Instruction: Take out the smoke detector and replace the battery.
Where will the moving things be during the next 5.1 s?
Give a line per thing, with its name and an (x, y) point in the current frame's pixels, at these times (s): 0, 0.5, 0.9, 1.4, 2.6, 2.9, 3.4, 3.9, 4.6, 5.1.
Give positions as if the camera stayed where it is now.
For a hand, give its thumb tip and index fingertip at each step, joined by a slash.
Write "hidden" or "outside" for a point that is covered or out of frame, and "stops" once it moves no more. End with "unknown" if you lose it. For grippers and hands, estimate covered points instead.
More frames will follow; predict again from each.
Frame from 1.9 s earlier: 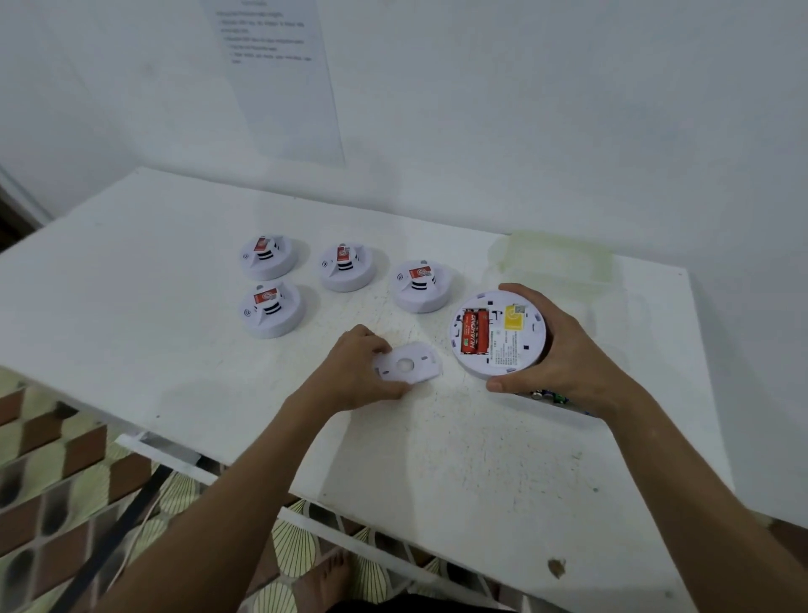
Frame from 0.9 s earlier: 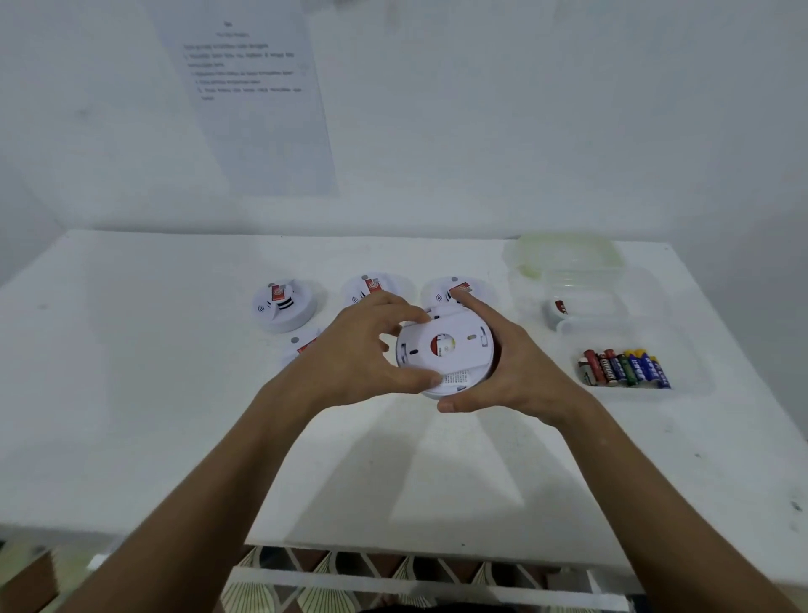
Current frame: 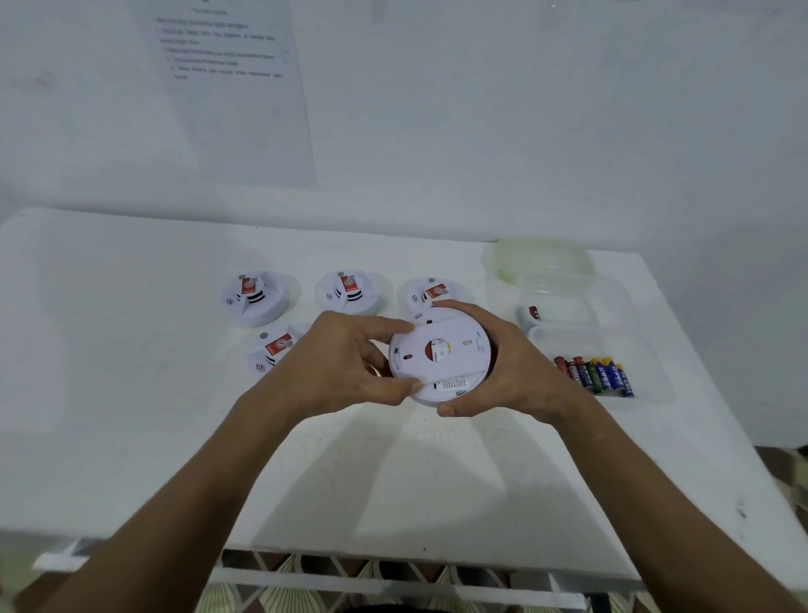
white round smoke detector: (441, 355) (439, 359) (439, 347) (433, 349) (374, 367) (367, 358) (387, 346) (388, 350) (388, 357) (385, 359)
left hand: (410, 386)/(416, 328) (409, 391)/(419, 334) (408, 368)/(405, 307) (422, 403)/(413, 308) (369, 415)/(383, 331) (366, 409)/(376, 320) (384, 395)/(382, 298) (384, 394)/(394, 311) (384, 399)/(392, 312) (383, 401)/(390, 312)
right hand: (443, 413)/(431, 317) (442, 414)/(427, 320) (435, 406)/(432, 306) (431, 401)/(429, 305) (392, 420)/(395, 321) (391, 411)/(389, 315) (401, 400)/(409, 308) (401, 404)/(411, 314) stops

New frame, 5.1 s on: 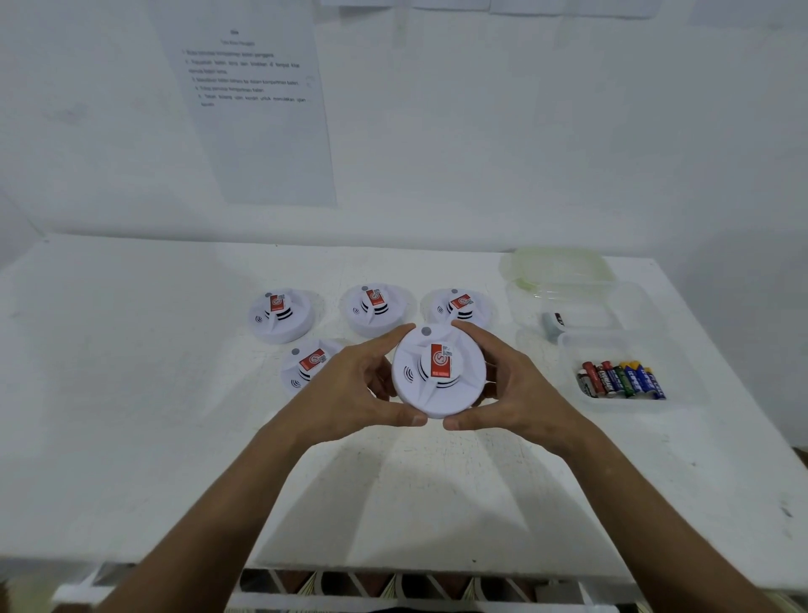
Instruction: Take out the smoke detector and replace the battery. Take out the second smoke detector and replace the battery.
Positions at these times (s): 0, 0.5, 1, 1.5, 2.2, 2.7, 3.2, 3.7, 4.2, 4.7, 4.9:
white round smoke detector: (438, 369) (436, 372) (430, 370) (428, 365) (422, 368) (433, 377) stops
white round smoke detector: (309, 365) (309, 365) (309, 365) (309, 365) (309, 365) (309, 365) (310, 364) (443, 326) (530, 325) (524, 337) (513, 345)
white plastic mounting plate: hidden hidden hidden hidden hidden hidden hidden (431, 321) (519, 320) (511, 333) (500, 341)
left hand: (429, 411)/(430, 323) (426, 411)/(423, 323) (423, 408)/(420, 327) (421, 400)/(420, 328) (410, 394)/(401, 341) (303, 387)/(299, 338) (304, 405)/(308, 352) (415, 363)/(413, 301) (508, 357)/(483, 290) (505, 371)/(472, 305) (494, 378)/(463, 315)
right hand: (443, 419)/(445, 329) (441, 422)/(444, 333) (433, 418)/(441, 334) (431, 408)/(440, 334) (427, 403)/(439, 337) (326, 397)/(330, 331) (318, 411)/(319, 329) (437, 378)/(431, 293) (527, 380)/(505, 285) (506, 393)/(478, 301) (494, 408)/(465, 303)

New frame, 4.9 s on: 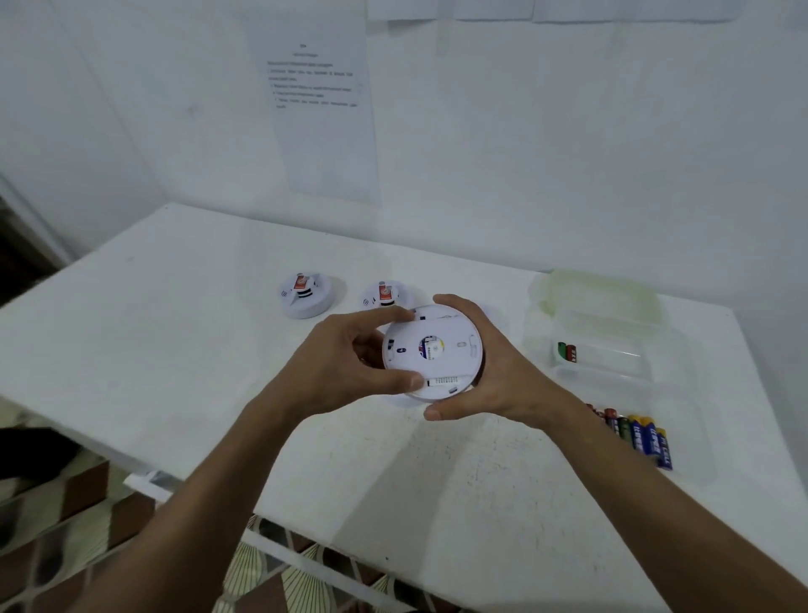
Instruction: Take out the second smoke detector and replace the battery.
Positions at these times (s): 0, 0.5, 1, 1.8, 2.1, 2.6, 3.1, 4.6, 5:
white round smoke detector: (433, 353) (463, 350) (497, 364) (573, 374) (613, 387) (578, 397) (580, 399) (763, 389) (751, 389)
white plastic mounting plate: (432, 348) (461, 346) (491, 359) (473, 355) (480, 419) (482, 433) stops
blue and yellow battery: hidden hidden hidden (540, 367) (576, 379) (543, 393) (552, 391) (623, 334) (593, 353)
blue and yellow battery: hidden hidden hidden (553, 370) (592, 381) (559, 394) (563, 396) (739, 380) (728, 382)
left hand: (421, 383)/(417, 318) (465, 375)/(441, 333) (489, 395)/(472, 341) (478, 394)/(445, 365) (482, 452)/(460, 410) (529, 392)/(530, 334) (559, 427)/(583, 339) (614, 324)/(615, 317) (594, 336)/(596, 335)
right hand: (430, 415)/(429, 308) (449, 402)/(465, 312) (487, 419)/(496, 323) (551, 430)/(572, 337) (591, 452)/(616, 343) (564, 461)/(580, 355) (563, 453)/(584, 355) (731, 437)/(769, 351) (714, 439)/(757, 353)

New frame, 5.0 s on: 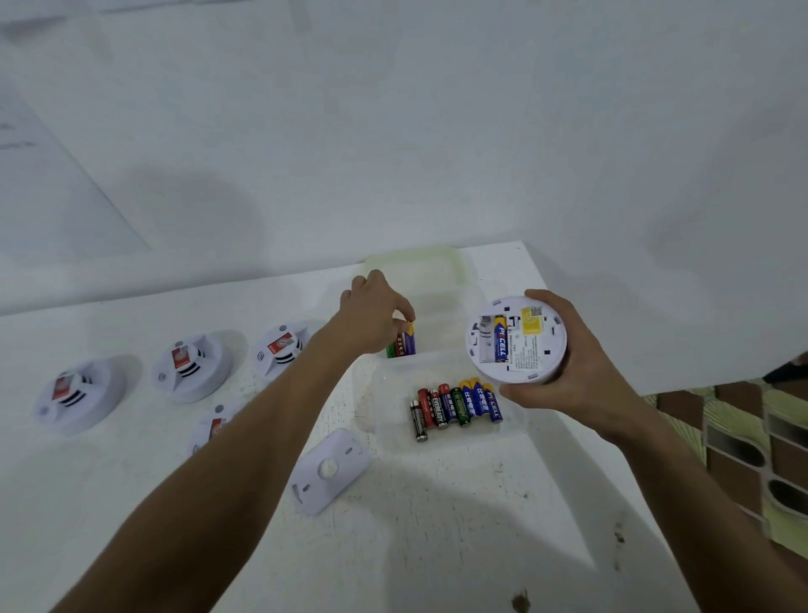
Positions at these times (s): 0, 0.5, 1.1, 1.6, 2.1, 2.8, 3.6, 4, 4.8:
white round smoke detector: (516, 340) (508, 344) (491, 342) (472, 340) (466, 341) (509, 327) (509, 338) (516, 372) (501, 379)
blue and yellow battery: (500, 339) (493, 344) (471, 345) (453, 333) (445, 332) (400, 306) (424, 340) stops
black and silver battery: (418, 421) (418, 421) (418, 421) (418, 421) (418, 421) (418, 421) (418, 421) (418, 421) (412, 352)
left hand: (409, 320)/(413, 317) (399, 311)/(410, 309) (467, 343)/(476, 314) (458, 339)/(453, 315) (456, 346)/(444, 322) (411, 299)/(399, 290) (411, 319)/(405, 308) (419, 397)/(412, 382) (419, 348)/(420, 337)
right hand: (505, 397)/(518, 299) (498, 402)/(511, 305) (479, 404)/(489, 299) (460, 399)/(470, 297) (455, 396)/(461, 296) (496, 380)/(513, 291) (495, 393)/(512, 300) (504, 427)/(520, 331) (489, 441)/(500, 338)

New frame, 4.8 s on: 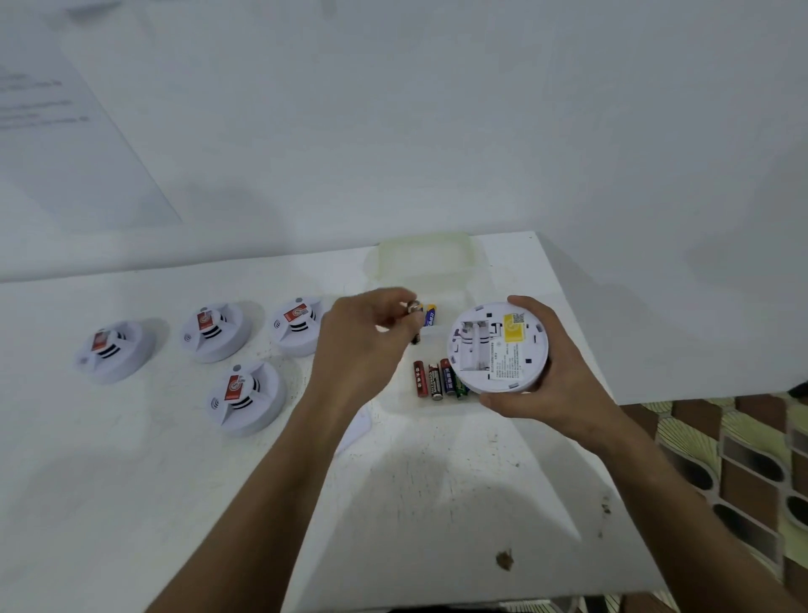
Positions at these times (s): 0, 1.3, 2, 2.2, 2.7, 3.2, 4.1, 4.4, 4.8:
white round smoke detector: (497, 348) (489, 354) (496, 356) (496, 355) (494, 355) (433, 342) (357, 372) (364, 374) (404, 373)
white plastic mounting plate: (356, 427) (356, 427) (356, 427) (356, 427) (356, 427) (356, 427) (356, 427) (356, 427) (337, 425)
black and silver battery: (414, 316) (473, 356) (480, 354) (481, 354) (478, 353) (415, 344) (342, 376) (348, 379) (387, 374)
red battery: (420, 378) hidden (403, 382) (400, 388) (401, 383) (385, 334) (320, 382) (329, 386) (369, 381)
left hand: (421, 312)/(422, 302) (461, 393)/(469, 328) (415, 382)/(407, 358) (414, 391)/(403, 361) (415, 371)/(404, 364) (391, 332)/(389, 324) (338, 394)/(292, 346) (312, 379)/(291, 352) (347, 457)/(312, 451)
right hand: (483, 405)/(499, 310) (487, 411)/(484, 316) (491, 412)/(495, 319) (492, 412)/(496, 320) (488, 412)/(495, 318) (428, 403)/(431, 303) (364, 434)/(350, 330) (368, 439)/(356, 334) (404, 437)/(396, 332)

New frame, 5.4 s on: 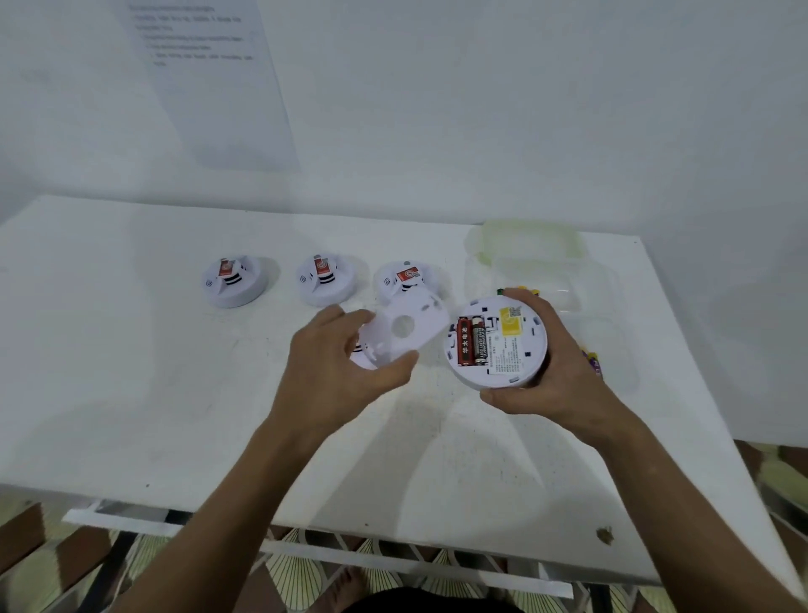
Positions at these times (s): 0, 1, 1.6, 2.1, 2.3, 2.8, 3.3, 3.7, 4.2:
white round smoke detector: (496, 341) (335, 327) (317, 330) (310, 334) (303, 344) (306, 347) (292, 353) (278, 357) (271, 360)
white plastic mounting plate: (403, 326) (375, 325) (364, 330) (366, 332) (361, 340) hidden hidden hidden hidden
left hand: (413, 356)/(378, 339) (317, 354)/(317, 287) (302, 359)/(310, 296) (283, 369)/(299, 303) (264, 376)/(298, 312) (241, 359)/(271, 276) (264, 401)/(281, 309) (249, 403)/(274, 318) (240, 407)/(259, 320)
right hand: (489, 403)/(496, 304) (321, 378)/(343, 284) (310, 385)/(333, 287) (301, 388)/(311, 290) (301, 399)/(303, 298) (294, 403)/(305, 295) (285, 412)/(314, 310) (278, 420)/(298, 310) (273, 421)/(294, 313)

